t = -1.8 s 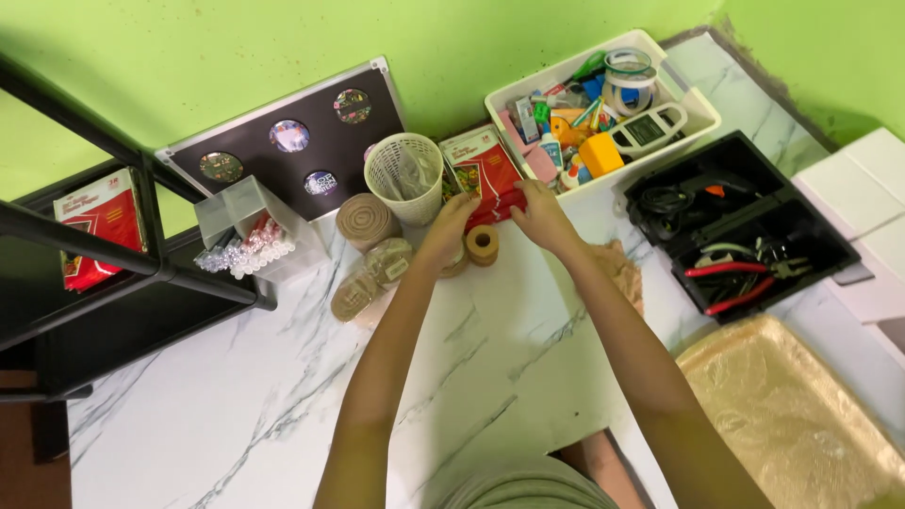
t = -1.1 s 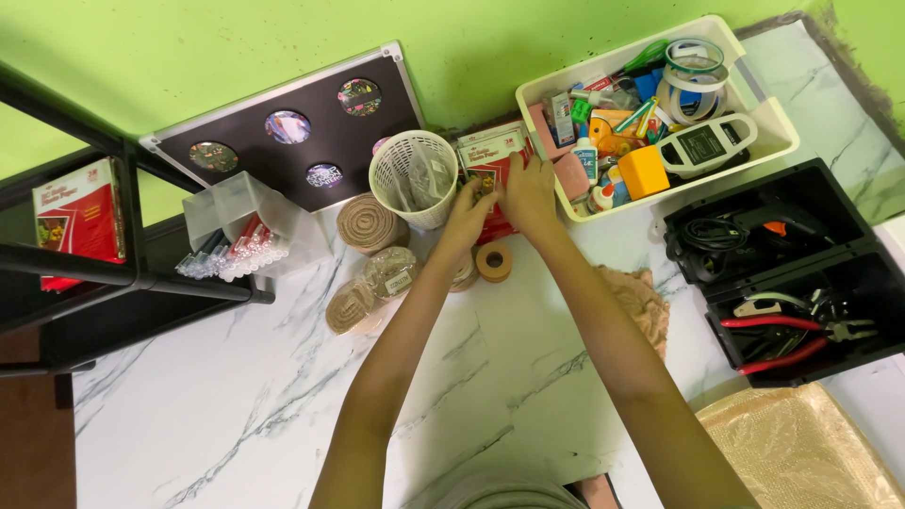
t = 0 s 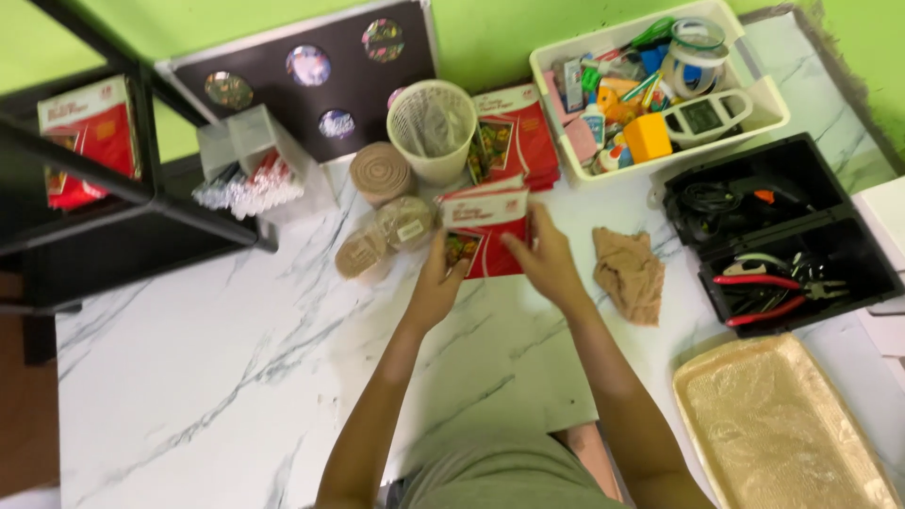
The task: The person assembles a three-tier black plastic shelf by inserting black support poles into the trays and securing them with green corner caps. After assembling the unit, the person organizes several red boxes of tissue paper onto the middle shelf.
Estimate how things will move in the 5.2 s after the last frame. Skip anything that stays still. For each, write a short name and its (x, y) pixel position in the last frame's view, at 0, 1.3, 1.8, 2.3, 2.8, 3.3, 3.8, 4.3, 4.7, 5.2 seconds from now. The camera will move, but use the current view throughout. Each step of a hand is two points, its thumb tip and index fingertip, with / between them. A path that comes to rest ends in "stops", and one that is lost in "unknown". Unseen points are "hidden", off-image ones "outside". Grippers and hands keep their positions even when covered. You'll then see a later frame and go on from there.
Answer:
small red 3R photo paper stack: (485, 232) (51, 263) (115, 137) (124, 129) (104, 115) stops
medium red 4R photo paper stack: (512, 136) (512, 136) (512, 136) (512, 136) (512, 136) (512, 136) (512, 136) (521, 122) (526, 110) (543, 109)
left hand: (466, 261)/(450, 223) (23, 291)/(17, 261) (80, 132)/(94, 124) (111, 132)/(107, 134) (64, 241)/(53, 219) (379, 301)/(393, 291) (506, 155)/(509, 146) (509, 136)/(514, 142) (522, 131)/(504, 128) (525, 142)/(507, 126)
right hand: (506, 235)/(520, 196) (163, 252)/(132, 243) (138, 129)/(156, 132) (134, 131)/(146, 117) (201, 204)/(186, 161) (397, 316)/(390, 287) (546, 192)/(551, 170) (541, 178)/(549, 144) (542, 170)/(557, 131) (573, 167)/(581, 137)

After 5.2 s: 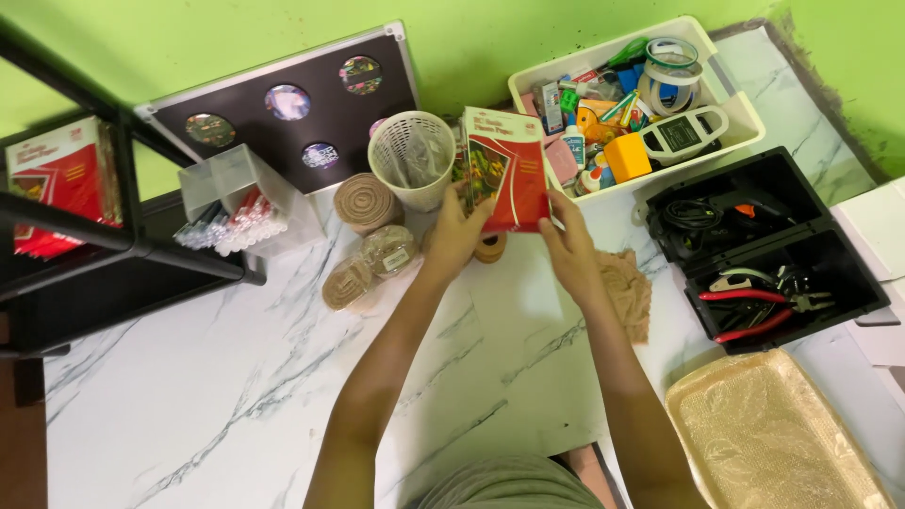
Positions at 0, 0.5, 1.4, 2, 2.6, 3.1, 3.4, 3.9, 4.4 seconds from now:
medium red 4R photo paper stack: (505, 170) (404, 324) (298, 381) (15, 312) outside (53, 185) (51, 190) (20, 186) (20, 186)
left hand: (490, 201)/(472, 182) (371, 363)/(357, 332) (269, 428)/(257, 406) outside outside (3, 218)/(6, 232) outside outside (327, 396)/(345, 376)
right hand: (538, 225)/(545, 194) (417, 348)/(429, 315) (310, 419)/(316, 387) (12, 423)/outside outside outside outside (71, 393)/(25, 375) (340, 392)/(335, 368)

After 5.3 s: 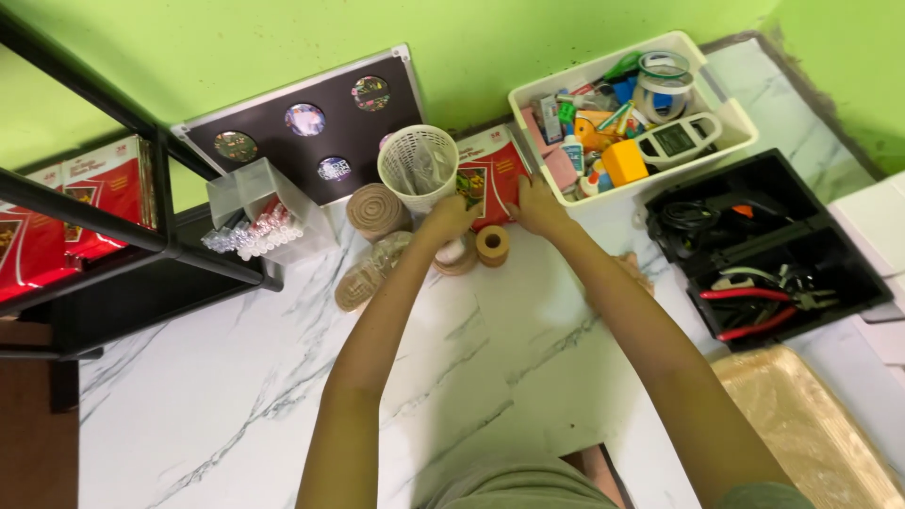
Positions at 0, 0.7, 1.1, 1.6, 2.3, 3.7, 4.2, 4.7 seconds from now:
large red 5R photo paper stack: (489, 175) (498, 154) (501, 152) (505, 141) (511, 136) (363, 387) (25, 464) outside
left hand: (483, 206)/(462, 215) (499, 177)/(487, 180) (498, 176)/(494, 176) (498, 163)/(503, 168) (509, 169)/(491, 161) (372, 405)/(350, 376) (132, 467)/(115, 428) outside
right hand: (505, 209)/(517, 177) (507, 175)/(536, 143) (511, 174)/(542, 147) (519, 157)/(543, 147) (527, 157)/(539, 153) (415, 387)/(423, 353) (167, 439)/(151, 384) outside

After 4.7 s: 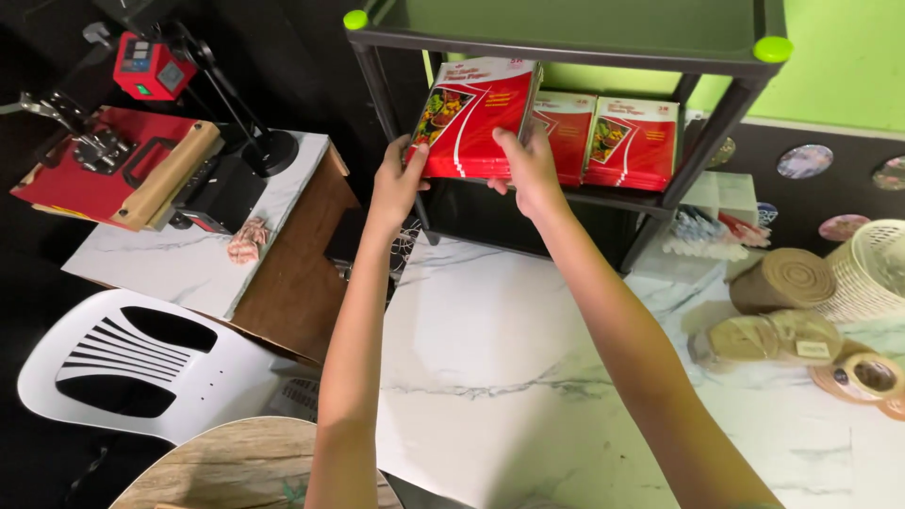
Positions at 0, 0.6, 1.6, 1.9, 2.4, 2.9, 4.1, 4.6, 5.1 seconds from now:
medium red 4R photo paper stack: (563, 137) (563, 137) (563, 137) (563, 137) (563, 137) (563, 137) (563, 137) (532, 103) (533, 102)
large red 5R photo paper stack: (475, 119) (471, 94) (474, 94) (464, 97) (465, 92) (469, 90) (474, 85) (474, 79) (473, 77)
left hand: (422, 145)/(411, 137) (454, 161)/(458, 117) (484, 156)/(491, 116) (466, 161)/(456, 124) (439, 140)/(439, 102) (472, 148)/(465, 109) (458, 117)/(443, 82) stops
right hand: (497, 129)/(502, 117) (491, 103)/(494, 101) (542, 166)/(542, 151) (502, 149)/(496, 149) (459, 114)/(456, 111) (500, 100)/(497, 98) (503, 163)/(470, 139) (493, 160)/(475, 151) (483, 170)/(486, 143)

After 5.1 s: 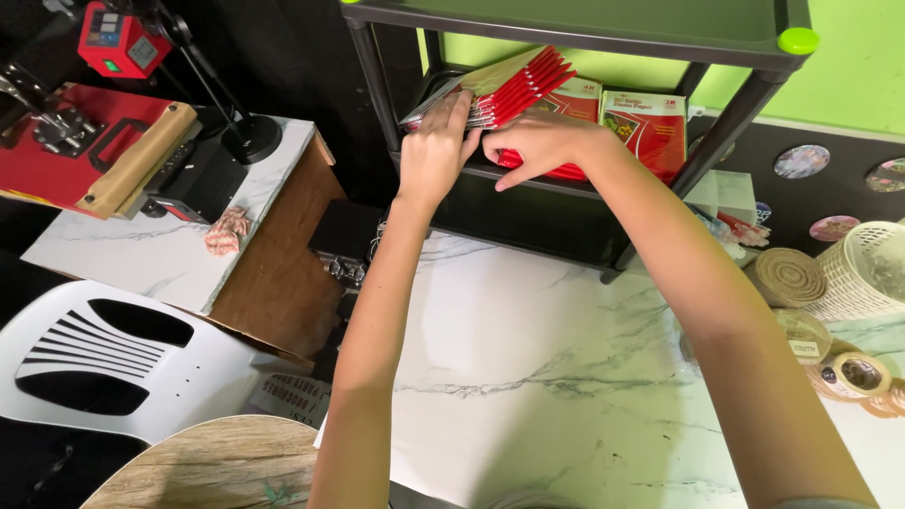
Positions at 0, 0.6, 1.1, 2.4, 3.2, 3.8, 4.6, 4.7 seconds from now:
medium red 4R photo paper stack: (557, 119) (579, 127) (610, 111) (666, 262) (582, 272) (533, 353) (538, 346) (538, 346)
large red 5R photo paper stack: (495, 89) (504, 83) (498, 82) (502, 122) (495, 144) stops
left hand: (477, 128)/(465, 90) (479, 115)/(463, 79) (477, 114)/(461, 79) (569, 182)/(569, 162) (533, 159)/(542, 157) (482, 318)/(492, 319) (473, 126)/(422, 100) (480, 136)/(430, 103)
right hand: (502, 190)/(505, 161) (540, 162)/(521, 147) (596, 108)/(631, 72) (663, 276)/(697, 235) (608, 299)/(634, 253) (539, 399)/(521, 390) (528, 132)/(557, 125) (525, 130)/(554, 125)

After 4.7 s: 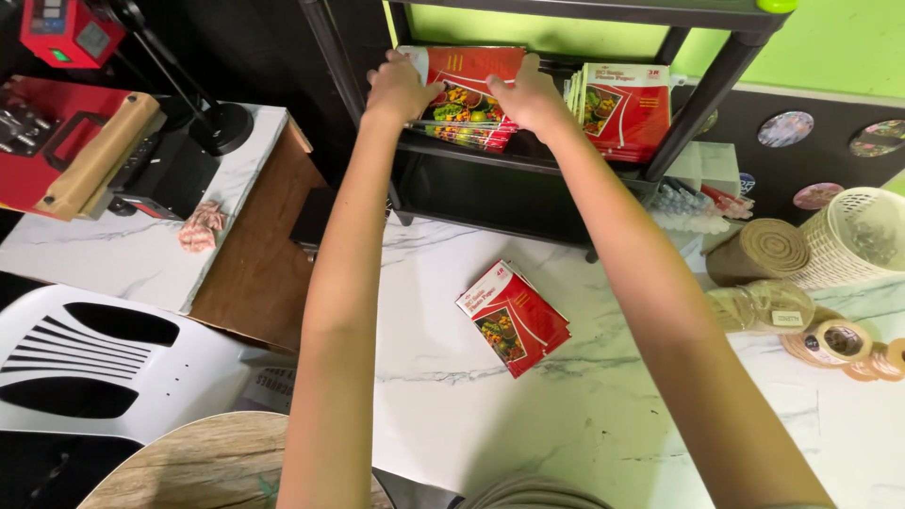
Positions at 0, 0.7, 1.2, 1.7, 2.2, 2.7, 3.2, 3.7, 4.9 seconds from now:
large red 5R photo paper stack: (461, 93) (462, 74) (455, 64) (454, 70) (474, 62) (467, 57) (460, 66) (457, 74) (455, 116)
left hand: (445, 89)/(388, 56) (428, 42)/(404, 66) (397, 28)/(389, 32) (372, 42)/(390, 49) (407, 63)/(391, 49) (463, 105)/(459, 65) (465, 115)/(457, 71) (457, 114)/(461, 84) (510, 337)/(503, 330)
right hand: (491, 77)/(523, 70) (496, 58)/(493, 66) (492, 88)/(544, 18) (495, 100)/(531, 37) (508, 63)/(516, 61) (499, 55)/(499, 63) (501, 54)/(496, 82) (543, 87)/(555, 81) (542, 323)/(558, 314)

